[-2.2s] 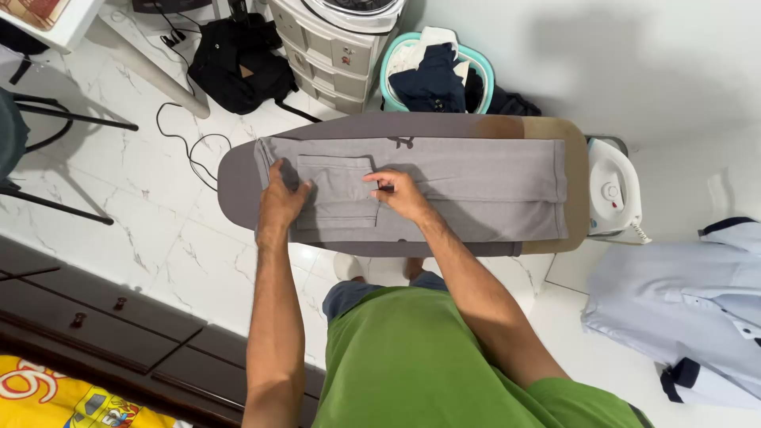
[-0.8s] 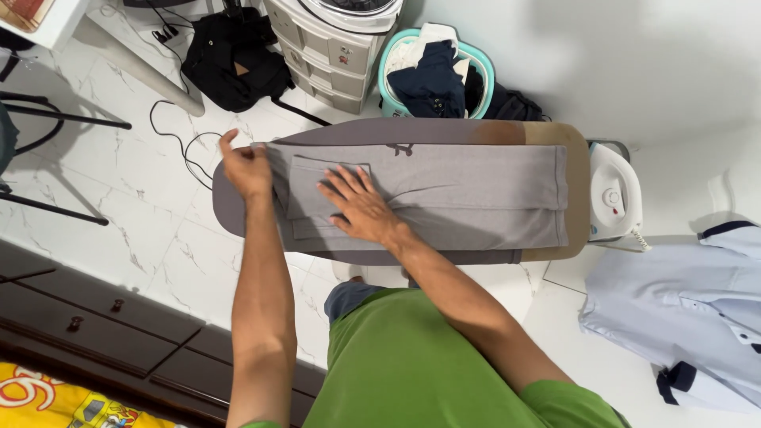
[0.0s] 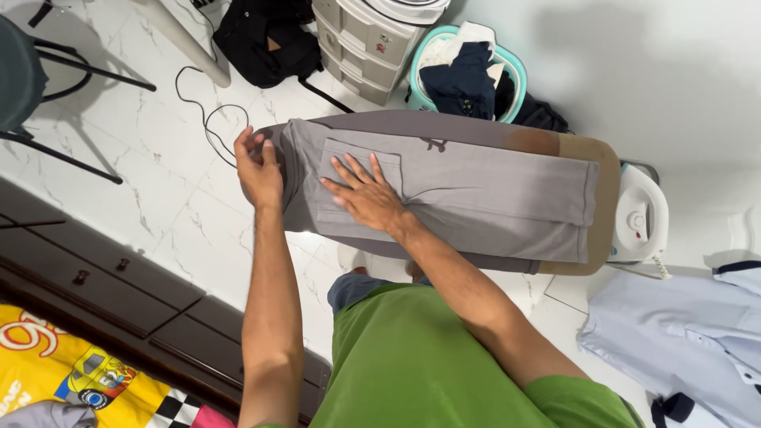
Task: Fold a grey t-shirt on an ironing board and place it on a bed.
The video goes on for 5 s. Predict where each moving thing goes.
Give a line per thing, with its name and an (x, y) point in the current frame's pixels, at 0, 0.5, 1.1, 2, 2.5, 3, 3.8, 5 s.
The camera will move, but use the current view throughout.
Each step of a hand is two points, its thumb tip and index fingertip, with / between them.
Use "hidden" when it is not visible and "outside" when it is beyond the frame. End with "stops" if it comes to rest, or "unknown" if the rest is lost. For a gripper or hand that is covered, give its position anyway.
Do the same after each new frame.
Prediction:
grey printed t-shirt: (434, 190) (440, 192) (440, 192) (467, 203) (498, 206) (424, 193) (414, 195) (410, 201)
left hand: (268, 144)/(251, 128) (364, 210)/(355, 184) (398, 208)/(399, 182) (422, 212)/(418, 183) (464, 201)/(454, 176) (342, 148)/(354, 149) (356, 143)/(346, 125) (354, 144)/(352, 130)
right hand: (337, 201)/(322, 181) (371, 204)/(376, 170) (523, 218)/(540, 205) (602, 201)/(618, 195) (585, 187)/(594, 163) (364, 204)/(371, 161) (339, 217)/(343, 178) (477, 155)/(482, 146)

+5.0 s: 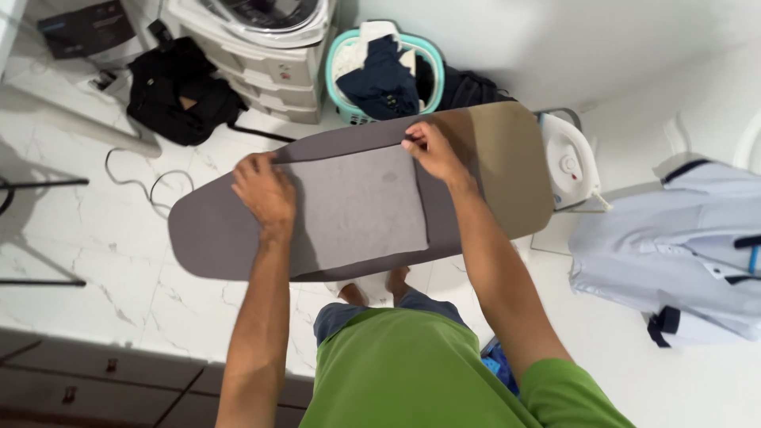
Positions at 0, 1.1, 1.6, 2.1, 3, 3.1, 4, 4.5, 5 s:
grey printed t-shirt: (352, 208) (319, 210) (330, 208) (346, 207) (383, 206) (383, 206) (357, 208) stops
left hand: (279, 170)/(271, 157) (391, 137)/(391, 130) (357, 198)/(347, 173) (296, 202)/(279, 181) (331, 166)/(313, 145) (346, 177)/(327, 154) (333, 198)/(333, 192) (329, 199)/(313, 168) (355, 209)/(335, 186)
right hand: (404, 144)/(408, 134) (414, 254)/(419, 263) (363, 198)/(361, 173) (412, 184)/(429, 172) (412, 180)/(415, 155) (425, 179)/(432, 157) (335, 258)/(330, 232) (366, 215)/(364, 197) (363, 182)/(376, 151)

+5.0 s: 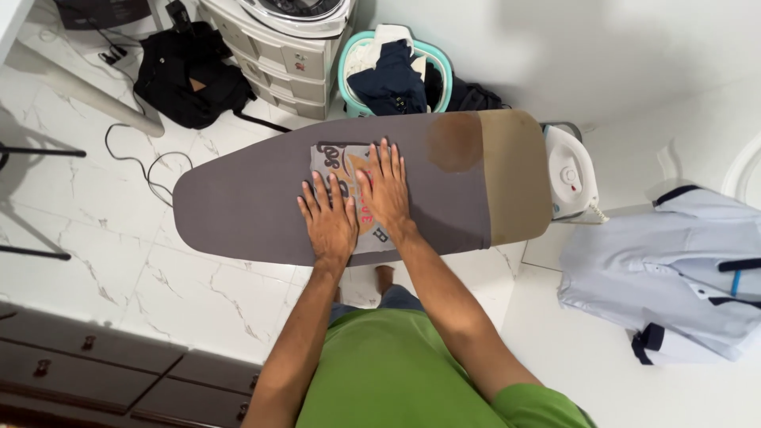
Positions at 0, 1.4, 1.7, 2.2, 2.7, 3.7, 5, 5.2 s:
grey printed t-shirt: (353, 200) outside outside outside outside outside hidden hidden
lavender t-shirt: hidden outside outside outside outside outside (289, 334) (353, 259)
left hand: (350, 200)/(332, 176) outside outside outside outside outside (265, 262)/(261, 238) (289, 201)/(304, 182)
right hand: (360, 174)/(374, 145) outside/(185, 422) outside outside outside outside (377, 232)/(329, 192) (396, 238)/(386, 210)

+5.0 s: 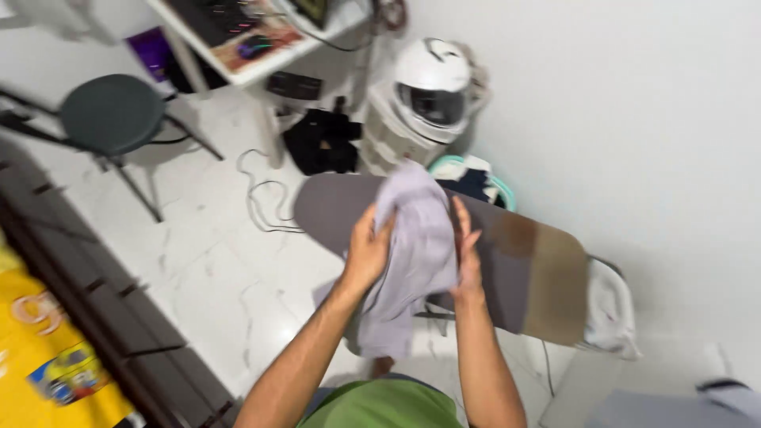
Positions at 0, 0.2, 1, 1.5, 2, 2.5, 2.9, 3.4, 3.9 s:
lavender t-shirt: (410, 250) (461, 234) (457, 221) (469, 204) (454, 214) (455, 204) (447, 198) (453, 220) (456, 223)
left hand: (396, 216)/(398, 202) (419, 195)/(428, 192) (372, 207)/(365, 228) (306, 133)/(315, 145) (326, 225)/(320, 224) (331, 177)/(313, 164) (336, 222)/(329, 223) (320, 191)/(331, 192) (381, 171)/(365, 160)
right hand: (478, 231)/(452, 198) (459, 278)/(457, 257) (457, 262)/(459, 268) (642, 284)/(629, 279) (522, 297)/(520, 300) (550, 267)/(569, 264) (487, 288)/(490, 291) (553, 297)/(538, 286) (546, 245)/(539, 255)

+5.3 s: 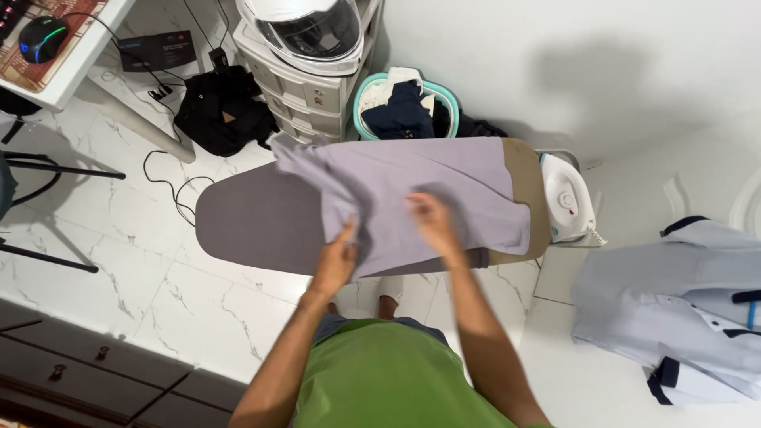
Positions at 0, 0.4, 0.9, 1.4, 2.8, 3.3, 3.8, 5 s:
lavender t-shirt: (410, 196) (418, 199) (416, 202) (419, 201) (413, 185) (372, 184) (398, 186) (399, 196)
left hand: (359, 242)/(354, 213) (374, 243)/(373, 221) (351, 198)/(348, 187) (379, 193)/(379, 189) (321, 176)/(324, 168) (299, 201)/(284, 193) (269, 196)/(268, 200) (335, 214)/(327, 218)
right hand: (407, 205)/(407, 199) (378, 195)/(375, 193) (396, 205)/(400, 198) (403, 191)/(398, 177) (388, 208)/(380, 187) (446, 224)/(459, 218) (535, 187)/(520, 181) (521, 224)/(513, 222)

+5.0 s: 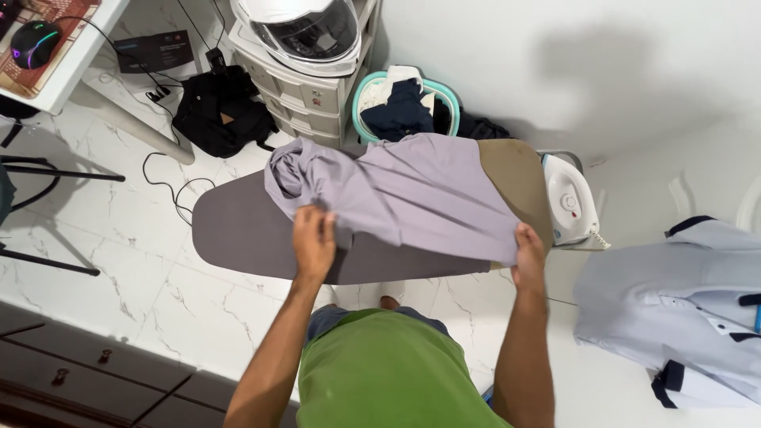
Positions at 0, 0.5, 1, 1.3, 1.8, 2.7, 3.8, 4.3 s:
lavender t-shirt: (398, 196) (395, 202) (382, 209) (379, 220) (374, 61) (392, 208) (412, 204) (414, 204)
left hand: (333, 214)/(325, 217) (264, 228)/(265, 231) (249, 227)/(246, 231) (245, 247)/(246, 242) (174, 82)/(184, 59) (275, 236)/(274, 230) (343, 186)/(321, 151) (336, 165)/(328, 159)
right hand: (521, 225)/(513, 223) (508, 224)/(499, 224) (507, 246)/(502, 241) (525, 241)/(507, 239) (683, 95)/(665, 73) (555, 210)/(542, 205) (382, 195)/(381, 199) (393, 191)/(389, 195)

